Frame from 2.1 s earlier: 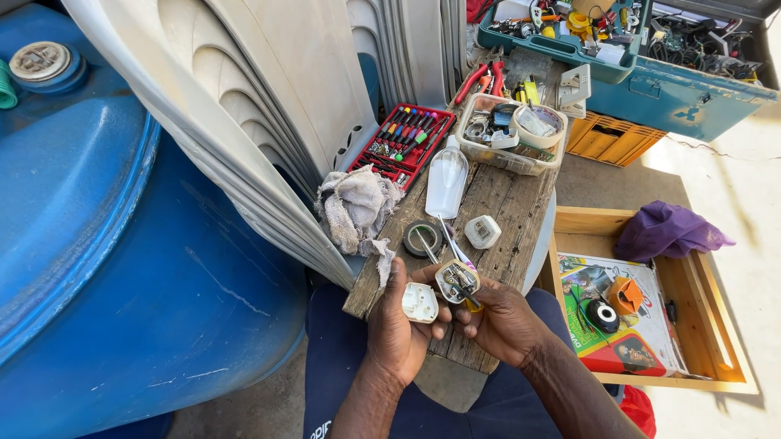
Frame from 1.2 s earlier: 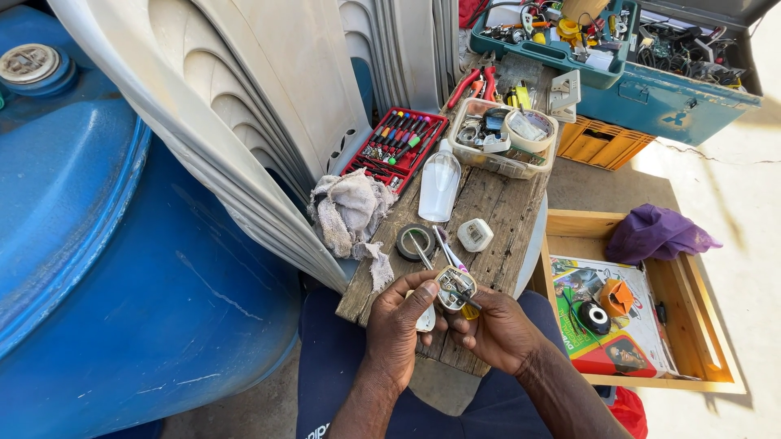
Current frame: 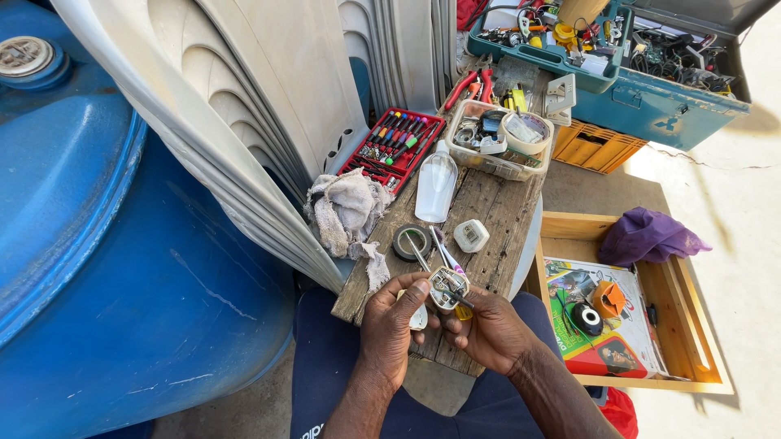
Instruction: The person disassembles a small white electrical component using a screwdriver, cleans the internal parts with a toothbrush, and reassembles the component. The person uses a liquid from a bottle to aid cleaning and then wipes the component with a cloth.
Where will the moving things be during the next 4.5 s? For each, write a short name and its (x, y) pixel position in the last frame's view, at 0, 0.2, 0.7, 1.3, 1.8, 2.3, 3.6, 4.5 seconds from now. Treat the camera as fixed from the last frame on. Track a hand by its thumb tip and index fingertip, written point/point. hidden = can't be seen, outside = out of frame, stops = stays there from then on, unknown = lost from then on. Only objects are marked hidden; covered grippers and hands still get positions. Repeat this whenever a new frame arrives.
open white plug body with wiring: (448, 288) (451, 286) (480, 277) (481, 279) (460, 285) (437, 287) (419, 306) (414, 304)
white plug cover: (415, 312) (412, 307) (402, 292) (404, 285) (402, 279) stops
yellow-handled screwdriver: (450, 276) (454, 271) (488, 262) (495, 262) (472, 267) (477, 268) (451, 279) (497, 243)
left hand: (424, 283)/(433, 278) (406, 274)/(421, 272) (407, 301)/(406, 260) (406, 296)/(401, 263) (448, 294)/(445, 278) (426, 291)/(428, 294) (387, 278)/(420, 287) (392, 278)/(423, 279)
right hand: (452, 292)/(435, 291) (456, 291)/(435, 283) (484, 282)/(473, 281) (492, 278)/(475, 279) (464, 285)/(449, 276) (465, 292)/(452, 273) (436, 303)/(420, 290) (487, 257)/(502, 235)

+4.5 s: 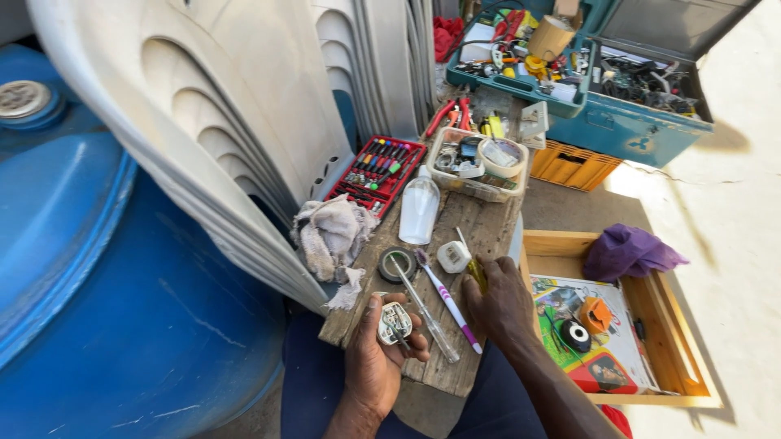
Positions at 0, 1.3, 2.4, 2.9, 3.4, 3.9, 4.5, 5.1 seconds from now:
open white plug body with wiring: (394, 323) (384, 321) (385, 318) (387, 319) (378, 319) (382, 317) (378, 313) (393, 324)
white and purple toothbrush: (448, 300) (453, 290) (418, 360) (437, 367) (437, 361) (436, 360) (476, 335) (459, 334)
left hand: (372, 299)/(403, 299) (364, 300)/(392, 298) (364, 304)/(382, 302) (369, 311)/(383, 307) (363, 309)/(377, 304) (363, 308)/(376, 302) (358, 299)/(379, 294) (363, 298)/(398, 300)
right hand: (466, 275)/(480, 254) (465, 310)/(468, 311) (453, 383)/(439, 379) (460, 398)/(448, 373) (470, 398)/(450, 360) (466, 392)/(447, 359) (493, 374)/(482, 339) (472, 357)/(460, 348)

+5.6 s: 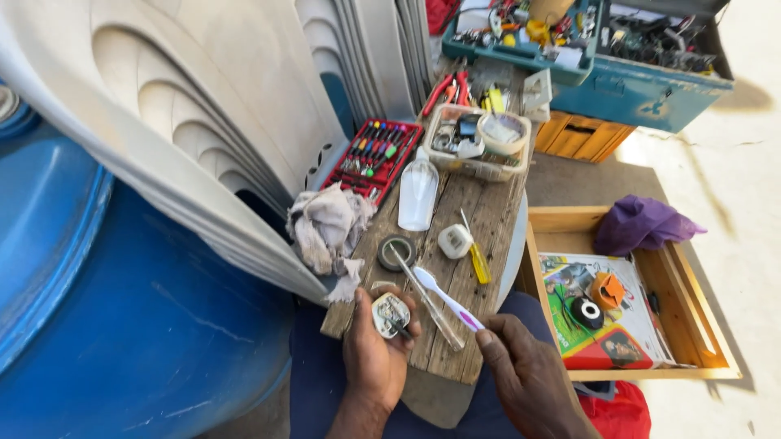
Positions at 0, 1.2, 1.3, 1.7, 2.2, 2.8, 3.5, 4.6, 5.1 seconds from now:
open white plug body with wiring: (390, 315) (375, 307) (380, 305) (380, 309) (386, 309) (394, 306) (395, 308) (403, 312) (407, 314)
white and purple toothbrush: (459, 310) (480, 294) (471, 283) (435, 292) stops
long clear-handled screwdriver: (426, 299) (426, 299) (426, 299) (426, 299) (445, 271) (475, 312) (468, 309) (466, 310) (466, 329)
left hand: (357, 285)/(392, 286) (339, 283)/(378, 281) (343, 282)/(384, 282) (345, 284)/(387, 285) (351, 284)/(392, 286) (364, 282)/(398, 283) (367, 286)/(399, 286) (377, 287)/(408, 290) (371, 286)/(410, 291)
right hand: (482, 330)/(478, 327) (488, 308)/(495, 316) (472, 299)/(483, 304) (435, 328)/(456, 312) (476, 312)/(486, 294) (521, 325)/(523, 304) (509, 314)/(517, 304) (497, 316)/(511, 298) (443, 327)/(437, 319)

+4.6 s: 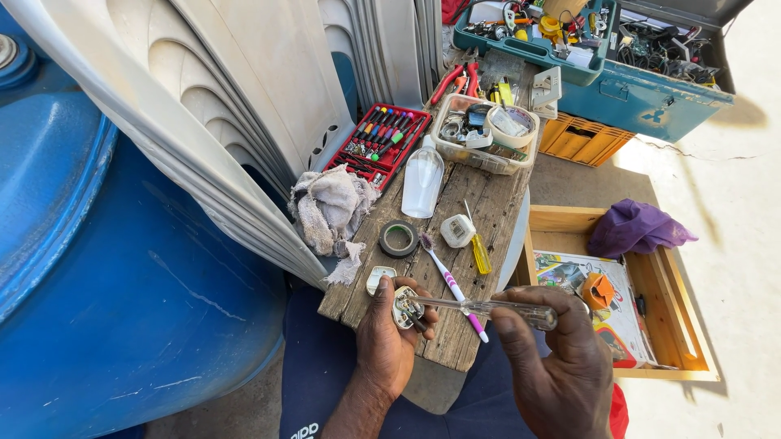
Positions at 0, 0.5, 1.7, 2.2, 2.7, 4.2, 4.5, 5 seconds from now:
long clear-handled screwdriver: (482, 307) (476, 326) (516, 315) (462, 342) (462, 344) (460, 359) (459, 352) (475, 345)
left hand: (383, 281)/(413, 286) (378, 280)/(417, 287) (383, 277)/(423, 288) (396, 278)/(431, 289) (402, 284)/(431, 294) (385, 281)/(415, 287) (377, 280)/(406, 285) (373, 280)/(398, 287)
right hand: (508, 316)/(523, 298) (451, 324)/(444, 316) (470, 301)/(487, 325) (422, 339)/(432, 342) (441, 342)/(434, 338) (510, 408)/(504, 390) (493, 383)/(487, 371) (556, 349)/(535, 336)

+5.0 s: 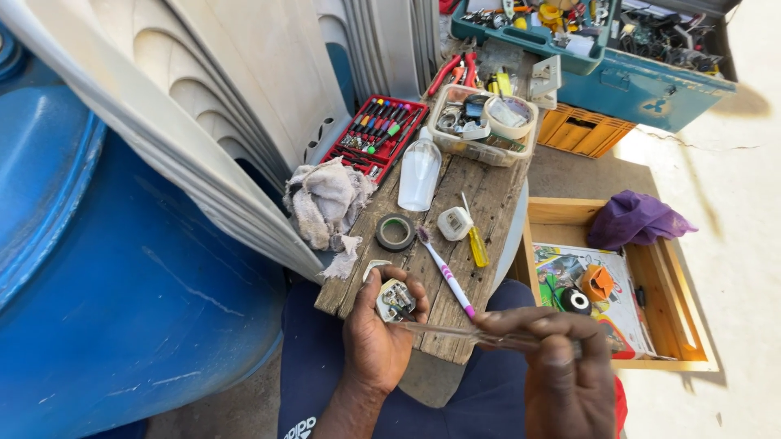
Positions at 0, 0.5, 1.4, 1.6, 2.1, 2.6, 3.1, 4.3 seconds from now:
white and purple toothbrush: (450, 279) (450, 279) (438, 339) (439, 340) (429, 325) (434, 349) (433, 355) (456, 342)
long clear-handled screwdriver: (478, 337) (516, 257) hidden hidden hidden hidden hidden hidden
left hand: (375, 272)/(401, 279) (359, 271)/(392, 278) (366, 270)/(401, 282) (364, 268)/(397, 280) (365, 273)/(398, 281) (352, 275)/(393, 279) (345, 272)/(384, 278) (356, 266)/(381, 273)
right hand: (560, 340)/(539, 328) (491, 251)/(493, 254) (446, 352)/(451, 368) (445, 349)/(455, 366) (434, 348)/(448, 360) (433, 360)/(442, 370) (430, 365)/(438, 377) (462, 352)/(458, 362)

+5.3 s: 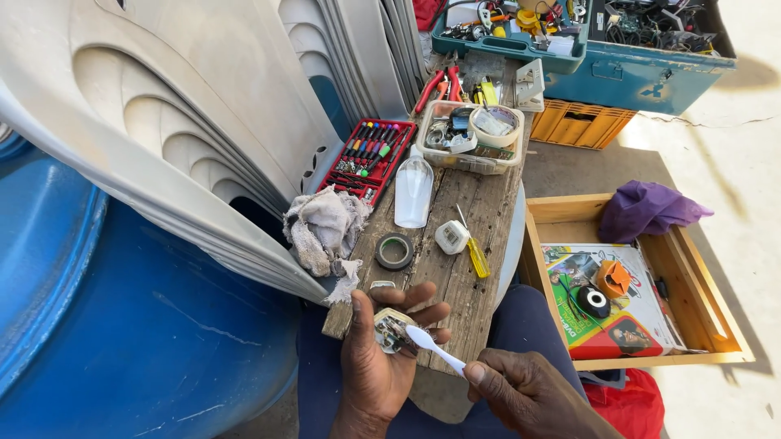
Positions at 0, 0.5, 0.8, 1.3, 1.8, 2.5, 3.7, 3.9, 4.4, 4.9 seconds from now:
open white plug body with wiring: (393, 330) (408, 339) (391, 329) (382, 322) (389, 327) (406, 328) (403, 330) (401, 323) (387, 308) (378, 306)
white and purple toothbrush: (454, 362) (445, 347) (488, 356) (482, 355) (479, 349) (472, 336) (475, 315) (450, 344) (454, 368) (469, 364)
left hand: (355, 297)/(400, 298) (381, 297)/(426, 307) (363, 294)/(412, 296) (350, 291)/(396, 290) (341, 293)/(398, 300) (369, 299)/(422, 309) (343, 305)/(412, 303) (341, 302)/(412, 300) (333, 302)/(387, 286) (335, 290)/(377, 279)
right hand: (469, 365)/(473, 403) (460, 350)/(468, 393) (497, 366)/(510, 396) (493, 364)/(510, 397) (494, 356)/(523, 386) (484, 343)/(492, 376) (480, 333)/(493, 355) (465, 356)/(476, 374) (466, 377)/(473, 383) (482, 372)/(480, 377)

